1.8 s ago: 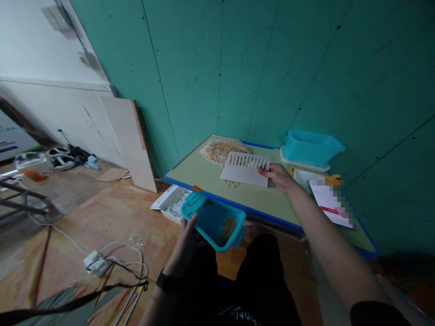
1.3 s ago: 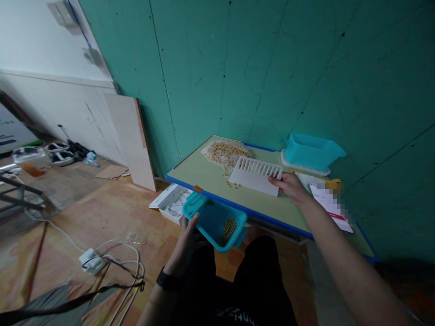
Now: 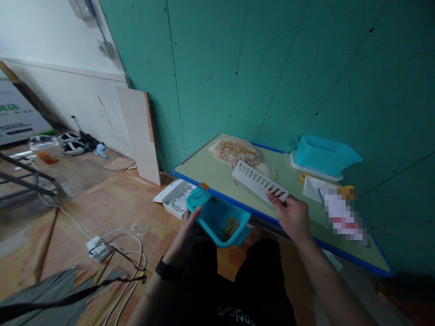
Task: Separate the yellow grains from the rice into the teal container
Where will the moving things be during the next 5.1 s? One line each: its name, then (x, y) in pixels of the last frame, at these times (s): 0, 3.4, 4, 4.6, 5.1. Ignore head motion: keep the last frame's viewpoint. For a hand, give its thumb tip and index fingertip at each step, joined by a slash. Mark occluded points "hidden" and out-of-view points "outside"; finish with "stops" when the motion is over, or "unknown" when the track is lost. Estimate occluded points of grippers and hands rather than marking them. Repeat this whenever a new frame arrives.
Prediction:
white slotted plastic scraper: (260, 184) (242, 192) (258, 174) (254, 174) (252, 174)
right hand: (267, 192)/(267, 200) (251, 199)/(249, 203) (264, 178)/(268, 188) (260, 178)/(264, 189) (258, 178)/(263, 189)

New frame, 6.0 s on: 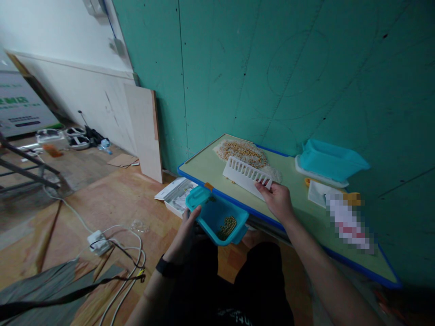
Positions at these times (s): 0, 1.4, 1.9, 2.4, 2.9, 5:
white slotted plastic scraper: (247, 177) (246, 190) (228, 185) (236, 182) (260, 185) (274, 177)
right hand: (254, 182)/(259, 194) (256, 195)/(254, 197) (242, 196)/(235, 192) (252, 196)/(243, 191) (277, 200)/(267, 194) (280, 184)/(282, 194)

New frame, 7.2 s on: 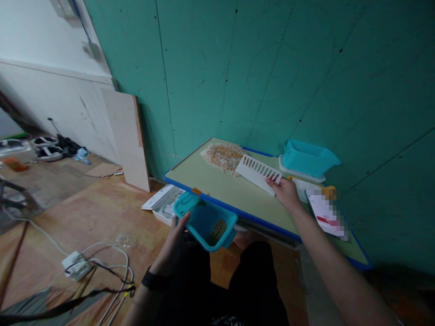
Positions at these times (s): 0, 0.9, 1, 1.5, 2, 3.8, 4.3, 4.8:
white slotted plastic scraper: (258, 174) (250, 174) (250, 174) (249, 174) (244, 179) (268, 179) (257, 183) (240, 165)
right hand: (264, 177)/(265, 182) (255, 176)/(258, 180) (254, 176)/(258, 180) (252, 176)/(256, 180) (250, 182)/(254, 190) (271, 183)/(275, 197) (260, 189)/(263, 202) (245, 168)/(249, 175)

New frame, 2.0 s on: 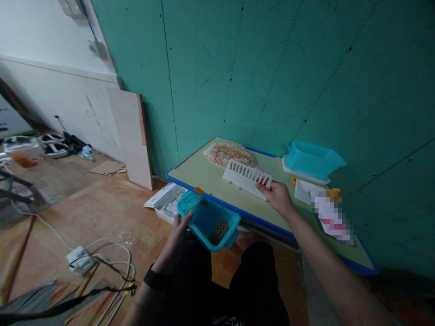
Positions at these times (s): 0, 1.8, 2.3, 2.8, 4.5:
white slotted plastic scraper: (247, 179) (271, 180) (259, 184) (243, 165) (235, 171)
right hand: (253, 183)/(256, 191) (274, 184)/(278, 198) (263, 189)/(265, 203) (248, 168)/(251, 175) (241, 175)/(244, 179)

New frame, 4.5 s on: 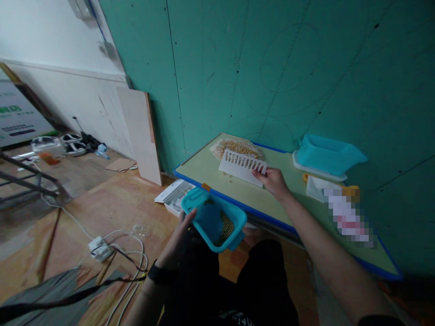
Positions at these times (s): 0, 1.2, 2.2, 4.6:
white slotted plastic scraper: (243, 168) (231, 190) (225, 175) (267, 168)
left hand: (196, 207)/(194, 204) (196, 203)/(198, 202) (200, 207)/(195, 202) (206, 207)/(198, 203)
right hand: (249, 171)/(252, 176) (244, 199)/(235, 195) (237, 187)/(230, 181) (272, 172)/(273, 182)

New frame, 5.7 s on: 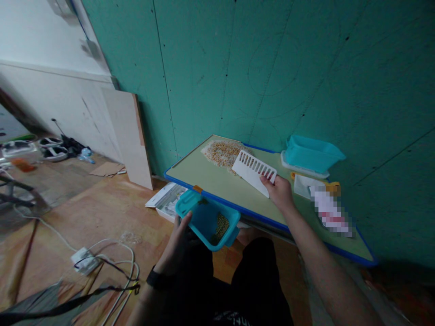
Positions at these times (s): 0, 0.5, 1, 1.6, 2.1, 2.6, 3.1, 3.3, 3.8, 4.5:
white slotted plastic scraper: (254, 173) (252, 174) (251, 175) (251, 176) (251, 179) (243, 190) (245, 168) (252, 163) (252, 167) (248, 168)
right hand: (259, 175)/(262, 181) (259, 178)/(259, 181) (258, 180)/(260, 185) (258, 179)/(259, 184) (257, 183)/(258, 187) (249, 194)/(246, 195) (250, 173)/(251, 177) (257, 164)/(259, 168) (256, 168)/(259, 172) (252, 170)/(255, 174)

